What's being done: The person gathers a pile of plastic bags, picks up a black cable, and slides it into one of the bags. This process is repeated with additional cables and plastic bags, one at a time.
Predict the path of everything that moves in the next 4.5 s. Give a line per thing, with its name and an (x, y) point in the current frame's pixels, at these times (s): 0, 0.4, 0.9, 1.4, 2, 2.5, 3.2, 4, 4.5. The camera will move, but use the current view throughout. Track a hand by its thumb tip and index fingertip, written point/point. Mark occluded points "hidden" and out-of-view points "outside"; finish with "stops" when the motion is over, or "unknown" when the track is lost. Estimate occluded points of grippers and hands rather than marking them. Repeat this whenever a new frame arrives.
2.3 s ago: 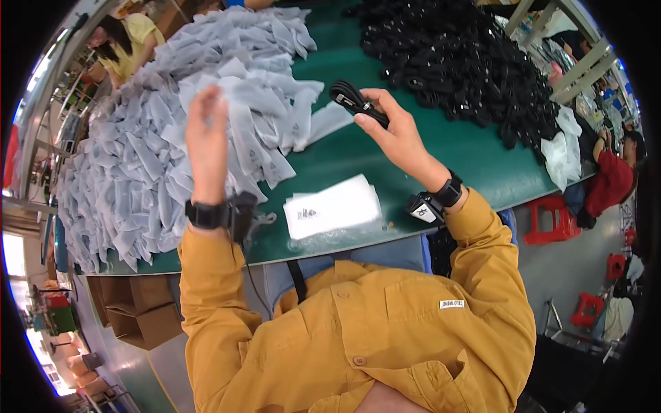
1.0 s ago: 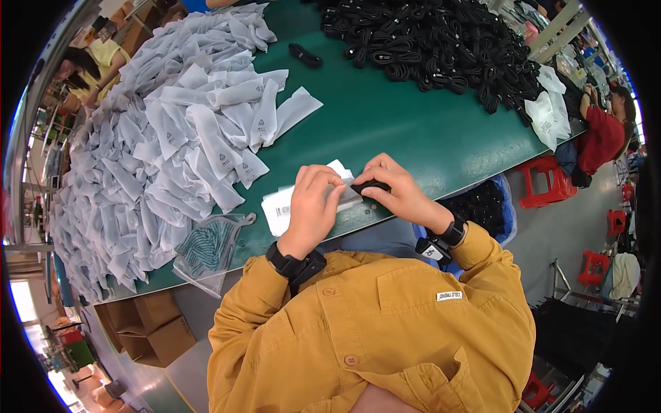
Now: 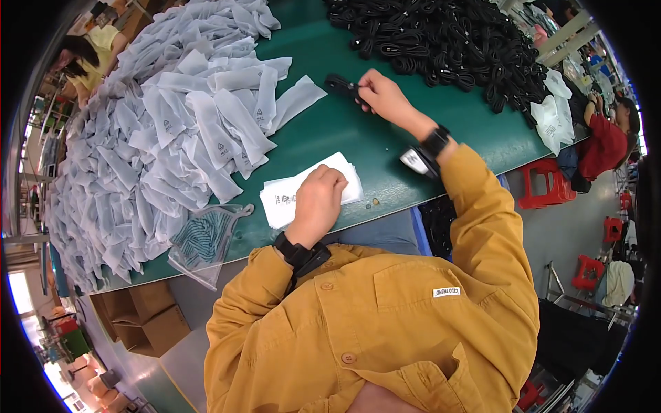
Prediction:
coiled black cable: (348, 91) (376, 172) (369, 175) (338, 148) (333, 164) hidden hidden hidden hidden
coiled black cable: hidden hidden hidden hidden hidden hidden (374, 127) (377, 193) (269, 138)
translucent plastic bag: (308, 190) (310, 190) (318, 191) (340, 169) (330, 161) hidden hidden hidden hidden
translucent plastic bag: hidden hidden hidden hidden (314, 189) (314, 189) (307, 191) (321, 183) (261, 130)
left hand: (343, 186)/(339, 182) (333, 178)/(331, 178) (331, 171)/(330, 170) (308, 144)/(315, 145) (288, 130)/(298, 131) (335, 180)/(328, 171) (349, 184)/(343, 179) (347, 189)/(347, 188) (232, 123)/(234, 115)
right hand: (360, 91)/(362, 88) (393, 170)/(392, 167) (366, 184)/(365, 171) (341, 172)/(336, 153) (339, 134)/(337, 128) (391, 70)/(388, 49) (384, 136)/(379, 121) (376, 192)/(367, 183) (374, 116)/(371, 92)

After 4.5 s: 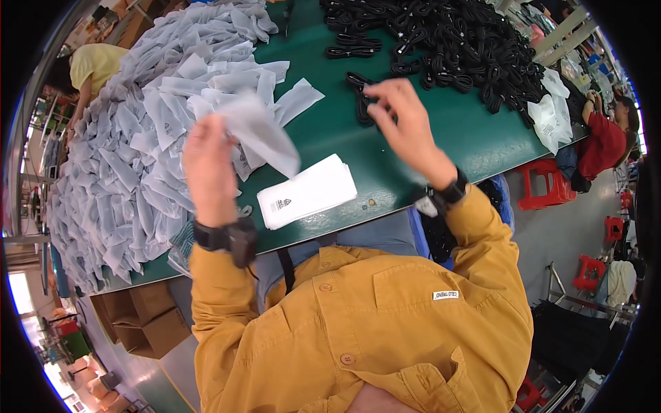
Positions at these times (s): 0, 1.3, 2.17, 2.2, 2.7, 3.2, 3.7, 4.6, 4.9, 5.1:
coiled black cable: (364, 85) (370, 183) hidden hidden hidden hidden hidden hidden hidden hidden
coiled black cable: (364, 108) (364, 108) (359, 106) (357, 111) (367, 169) (368, 179) hidden hidden hidden hidden
coiled black cable: (385, 109) (385, 109) (385, 109) (385, 109) (385, 109) (385, 109) (385, 100) (367, 158) (363, 173) (359, 173)
translucent plastic bag: (258, 132) (223, 133) hidden hidden hidden hidden hidden hidden hidden hidden
translucent plastic bag: (307, 191) (309, 181) (257, 138) stops
translucent plastic bag: hidden (303, 191) (303, 191) (303, 191) (306, 191) (312, 181) (221, 115) hidden hidden hidden
translucent plastic bag: hidden hidden hidden hidden hidden (281, 203) (281, 203) (306, 192) stops
left hand: (230, 125)/(233, 118) (337, 183)/(337, 181) (323, 177)/(320, 166) (330, 182)/(329, 173) (331, 180)/(328, 180) (340, 185)/(339, 183) (183, 106)/(189, 105) (336, 185)/(330, 183) (329, 184)/(326, 183) (330, 185)/(328, 184)
right hand: (369, 117)/(366, 94) (364, 188)/(358, 171) (363, 119)/(359, 104) (364, 122)/(360, 106) (379, 176)/(373, 160) (363, 182)/(356, 169) (381, 120)/(379, 103) (373, 167)/(366, 144) (375, 185)/(363, 160) (372, 186)/(358, 163)

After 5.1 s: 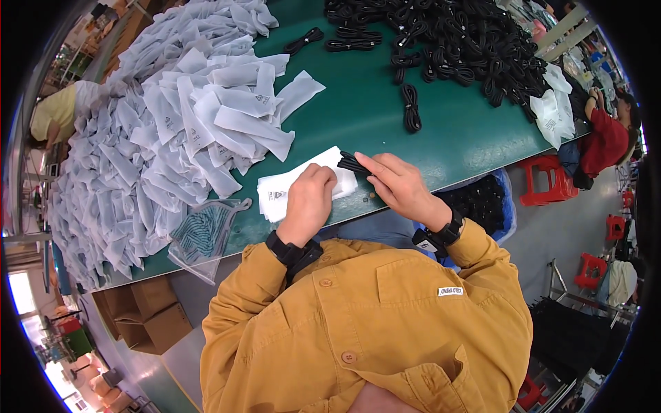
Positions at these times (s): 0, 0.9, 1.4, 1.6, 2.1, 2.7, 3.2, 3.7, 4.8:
coiled black cable: (359, 165) (354, 177) (267, 136) hidden hidden hidden hidden hidden hidden
coiled black cable: (410, 107) (410, 107) (410, 107) (409, 101) (378, 129) (369, 167) (367, 179) (287, 138) hidden
coiled black cable: hidden hidden hidden (306, 40) (306, 40) (306, 40) (306, 40) (306, 40) (364, 125)
translucent plastic bag: (306, 185) (306, 188) (265, 131) (217, 110) hidden hidden hidden hidden hidden
translucent plastic bag: hidden hidden (307, 183) (307, 183) (307, 183) (306, 184) (312, 174) (280, 129) hidden
translucent plastic bag: hidden hidden hidden hidden hidden hidden (280, 196) (280, 196) (305, 186)
left hand: (330, 178)/(328, 177) (320, 171)/(318, 169) (225, 113)/(235, 107) (188, 89)/(197, 82) (310, 167)/(307, 157) (331, 175)/(328, 175) (335, 178)/(335, 177) (254, 105)/(258, 106) (340, 177)/(335, 173)
right hand: (372, 179)/(358, 156) (348, 189)/(342, 164) (367, 132)/(369, 107) (407, 106)/(409, 93) (386, 137)/(384, 123) (380, 177)/(374, 156) (366, 182)/(357, 170) (330, 139)/(314, 127) (379, 132)/(371, 116)

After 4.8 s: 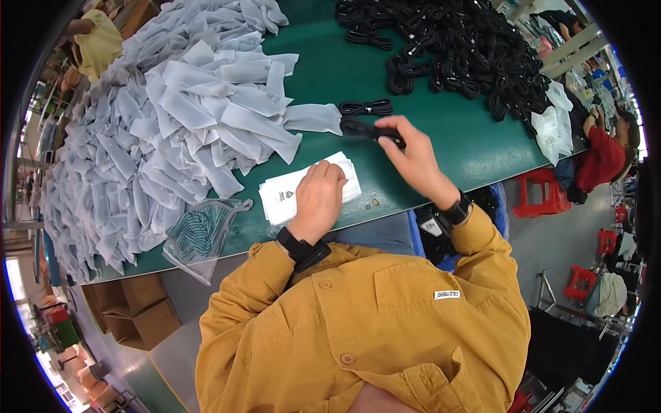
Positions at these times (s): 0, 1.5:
coiled black cable: (372, 131) (371, 174)
right hand: (385, 140)/(379, 122) (387, 188)/(379, 172)

